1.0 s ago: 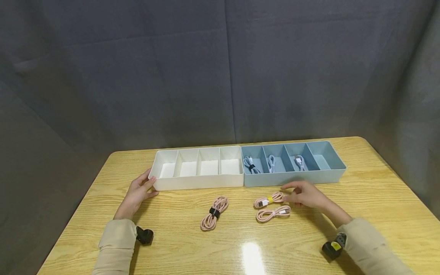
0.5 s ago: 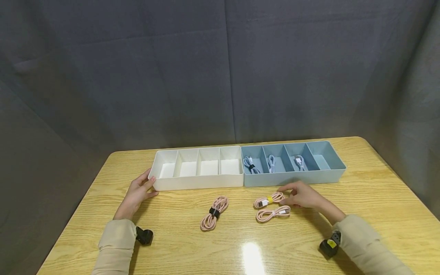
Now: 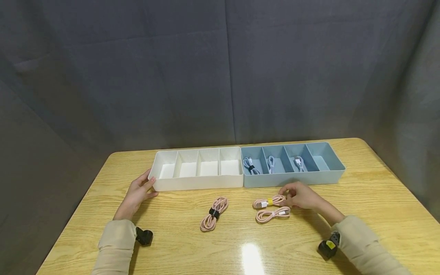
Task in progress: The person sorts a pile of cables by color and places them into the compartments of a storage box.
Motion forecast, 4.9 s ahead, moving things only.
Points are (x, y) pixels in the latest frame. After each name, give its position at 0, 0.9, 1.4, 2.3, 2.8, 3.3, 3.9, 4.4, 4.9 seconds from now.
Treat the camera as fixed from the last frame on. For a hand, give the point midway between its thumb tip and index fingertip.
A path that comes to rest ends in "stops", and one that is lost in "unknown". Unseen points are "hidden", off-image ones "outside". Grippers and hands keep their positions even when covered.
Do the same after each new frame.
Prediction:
pink cable with yellow tie: (269, 202) (269, 199) (270, 199) (262, 186) (258, 179) (253, 170) (247, 161) (241, 157) (228, 168)
right hand: (277, 197) (278, 192) (278, 189) (273, 181) (268, 176) (263, 172) (254, 167) (247, 163) (241, 167)

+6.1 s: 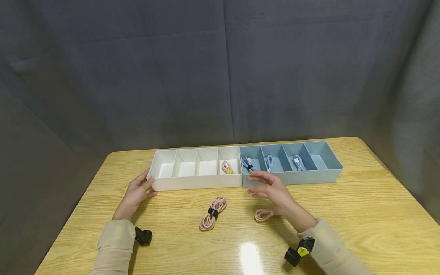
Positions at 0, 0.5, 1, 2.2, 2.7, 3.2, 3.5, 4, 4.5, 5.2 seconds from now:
plain pink coiled cable: (267, 214) (267, 214) (267, 214) (267, 214) (271, 213) (271, 214) (271, 214) (272, 207) (271, 202) (268, 185)
right hand: (250, 177) (253, 182) (260, 187) (279, 200) (280, 206) (280, 210) (281, 210) (282, 205) (282, 199) (279, 187)

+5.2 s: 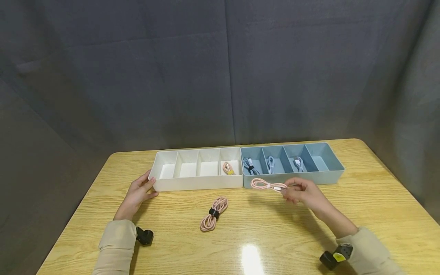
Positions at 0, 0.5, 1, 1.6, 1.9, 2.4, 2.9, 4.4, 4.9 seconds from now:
plain pink coiled cable: (269, 186) (265, 179) (262, 171) (257, 159) (251, 153) (241, 150) (230, 151) (208, 169) (208, 169)
right hand: (280, 188) (276, 182) (272, 175) (266, 164) (262, 159) (251, 156) (240, 157) (224, 166) (222, 177)

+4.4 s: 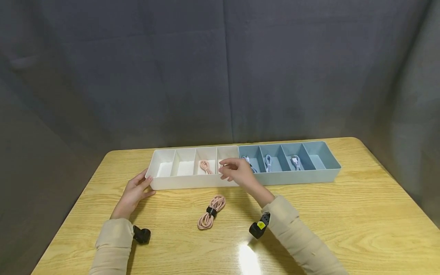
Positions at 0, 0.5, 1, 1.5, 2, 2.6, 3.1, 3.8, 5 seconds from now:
pink cable with black strap: (212, 212) (212, 212) (212, 212) (212, 211) (214, 213) (215, 214) (212, 207) (207, 197) (198, 177)
right hand: (221, 164) (220, 176) (218, 191) (218, 196) (223, 202) (231, 204) (228, 201) (224, 195) (212, 181)

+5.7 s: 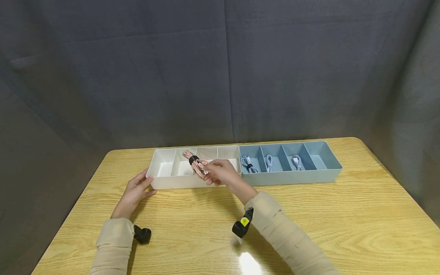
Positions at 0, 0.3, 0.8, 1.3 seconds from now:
pink cable with black strap: (194, 160) (190, 156) (186, 154) (185, 168)
right hand: (206, 167) (201, 162) (195, 161) (194, 163)

